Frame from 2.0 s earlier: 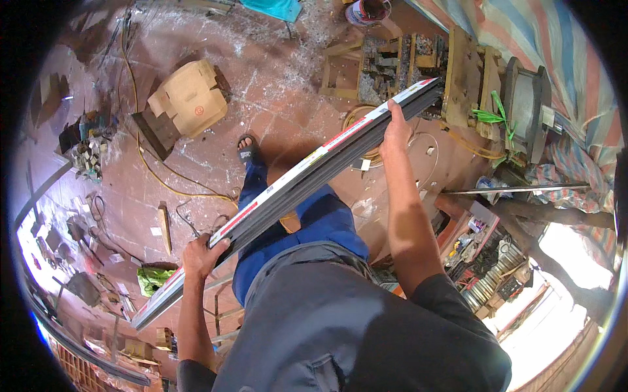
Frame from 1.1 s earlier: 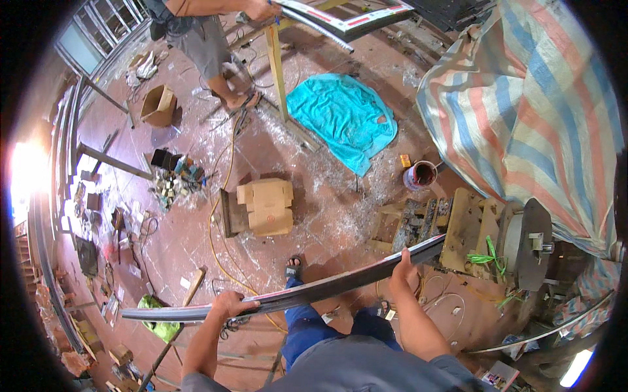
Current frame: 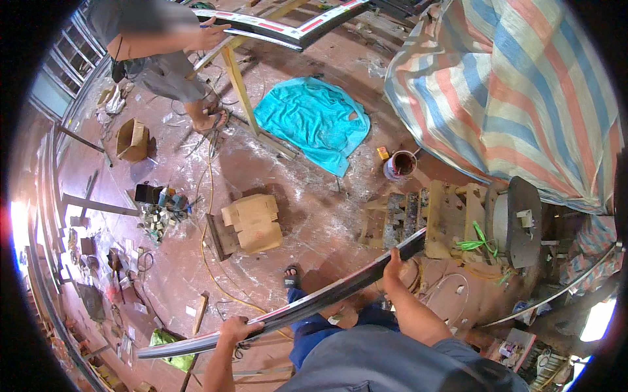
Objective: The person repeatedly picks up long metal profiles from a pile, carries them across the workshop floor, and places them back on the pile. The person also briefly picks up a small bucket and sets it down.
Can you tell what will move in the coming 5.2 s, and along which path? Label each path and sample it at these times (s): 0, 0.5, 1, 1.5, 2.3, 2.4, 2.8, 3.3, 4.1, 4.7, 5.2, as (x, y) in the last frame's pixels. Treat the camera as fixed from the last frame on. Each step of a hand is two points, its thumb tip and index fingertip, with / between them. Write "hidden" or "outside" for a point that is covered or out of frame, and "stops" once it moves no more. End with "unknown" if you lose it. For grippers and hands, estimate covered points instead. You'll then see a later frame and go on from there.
long dark metal profile with white and red film: (314, 302) (314, 300) (309, 299) (269, 288) (227, 310) (255, 309) (300, 312) (309, 313) (314, 312) (310, 306) (307, 307)
left hand: (262, 326)/(247, 328) (265, 322)/(249, 323) (267, 317)/(251, 319) (210, 325)/(198, 316) (119, 336)/(128, 313) (146, 344)/(157, 324) (176, 354)/(190, 340) (191, 356)/(208, 338) (191, 358)/(209, 342) (193, 346)/(216, 326) (195, 342)/(216, 325)
right hand: (393, 247)/(393, 252) (398, 245)/(395, 250) (402, 243)/(402, 250) (368, 247)/(362, 240) (331, 252)/(329, 257) (341, 251)/(343, 255) (388, 248)/(391, 254) (400, 244)/(406, 253) (405, 244)/(404, 249) (407, 242)/(407, 248) (409, 240)/(409, 246)

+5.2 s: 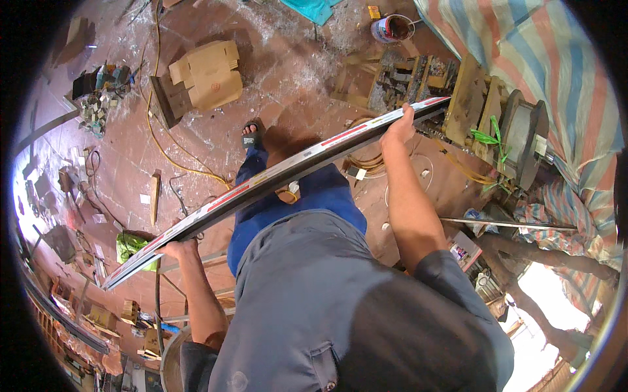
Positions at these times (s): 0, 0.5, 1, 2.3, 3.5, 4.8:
long dark metal profile with white and red film: (277, 175) (268, 177) (269, 173) (264, 178) (223, 197) (59, 274)
left hand: (152, 252)/(169, 220) (156, 248)/(167, 222) (155, 245)/(166, 221) (157, 246)/(167, 221) (143, 256)/(145, 227) (101, 317)/(87, 324)
right hand: (408, 102)/(402, 110) (401, 105)/(394, 118) (401, 105)/(390, 117) (396, 105)/(394, 120) (374, 100)/(369, 115) (38, 180)/(42, 183)

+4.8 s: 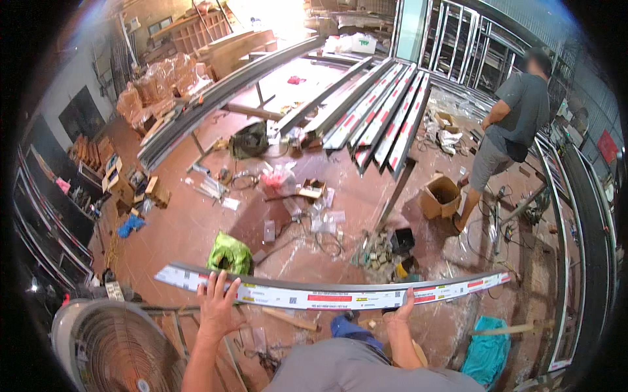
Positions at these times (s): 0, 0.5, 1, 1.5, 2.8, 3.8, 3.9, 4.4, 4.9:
long dark metal profile with white and red film: (329, 297) (370, 134) (304, 67) (316, 67) (317, 64) hidden hidden hidden hidden
long dark metal profile with white and red film: (353, 94) (353, 94) (353, 94) (353, 94) (337, 86) (445, 115) (470, 131) (543, 308) outside
left hand: (245, 317)/(236, 282) (272, 276)/(256, 258) (265, 137)/(254, 134) (297, 110)/(287, 113) (322, 75)/(338, 80) (454, 136)/(461, 129) (476, 170)/(482, 153) (459, 338)/(491, 325) (410, 390)/(423, 388)
right hand: (413, 287)/(402, 282) (365, 149)/(365, 146) (400, 148)/(400, 152) (395, 296)/(387, 298) (346, 300)/(341, 303) (360, 342)/(356, 341) (354, 359)/(351, 357) outside outside

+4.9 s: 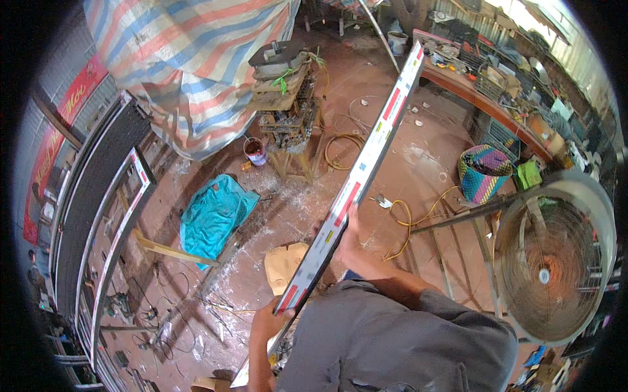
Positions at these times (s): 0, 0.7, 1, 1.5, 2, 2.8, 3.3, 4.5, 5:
long dark metal profile with white and red film: (334, 225) (294, 178) (314, 219) (332, 205) (329, 194) (326, 190) stops
left hand: (295, 316)/(278, 299) (317, 299)/(316, 301) (358, 322)/(358, 330) (370, 272)/(371, 286) (367, 258)/(368, 272) (363, 253)/(367, 272) (368, 253)/(369, 270) (356, 245)/(360, 263) (352, 238)/(357, 260)
right hand: (355, 204)/(321, 214) (282, 96)/(286, 99) (282, 145)/(284, 146) (289, 143)/(292, 149) (288, 138)/(290, 143) (288, 136)/(291, 141) (289, 134)/(291, 139) (286, 142)/(291, 142) (287, 139)/(293, 140)

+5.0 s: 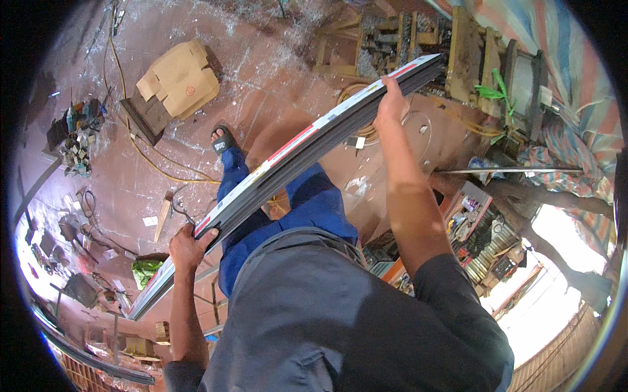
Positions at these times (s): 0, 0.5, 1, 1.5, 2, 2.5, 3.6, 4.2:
long dark metal profile with white and red film: (289, 162) (290, 153) (289, 147) (287, 148) (289, 154) (280, 161) (189, 82) (88, 261)
left hand: (217, 231)/(194, 237) (207, 227)/(191, 231) (205, 226)/(190, 231) (205, 227)/(190, 232) (214, 229)/(194, 234) (215, 229)/(192, 237) (134, 228)/(127, 224) unknown
right hand: (386, 77)/(382, 84) (378, 76)/(376, 84) (368, 75)/(371, 84) (368, 76)/(375, 86) (378, 76)/(376, 90) (377, 76)/(374, 86) (353, 46)/(313, 23) (292, 98)/(270, 111)

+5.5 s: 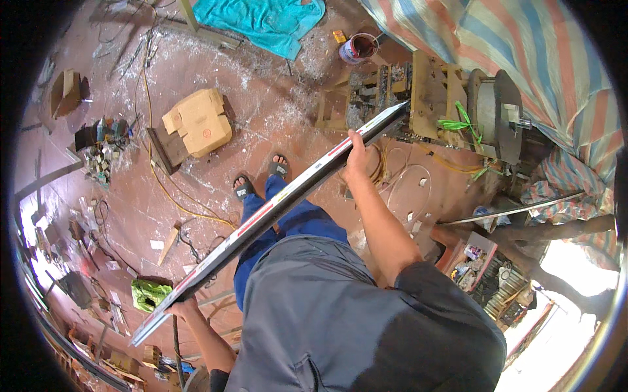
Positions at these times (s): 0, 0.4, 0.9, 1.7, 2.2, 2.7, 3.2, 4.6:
long dark metal profile with white and red film: (270, 214) (268, 205) (266, 206) (270, 201) (270, 202) (270, 204) (261, 210) (110, 283)
left hand: (161, 313)/(167, 283) (163, 290)/(174, 262) (164, 287)/(176, 261) (162, 285)/(171, 263) (163, 287)/(173, 264) (165, 288)/(175, 263) (165, 288)/(176, 260) (130, 321)/(114, 325)
right hand: (353, 131)/(353, 135) (367, 119)/(364, 124) (376, 114)/(371, 122) (372, 114)/(368, 128) (372, 115)/(367, 126) (373, 116)/(368, 129) (373, 114)/(368, 129) (89, 168)/(94, 183)

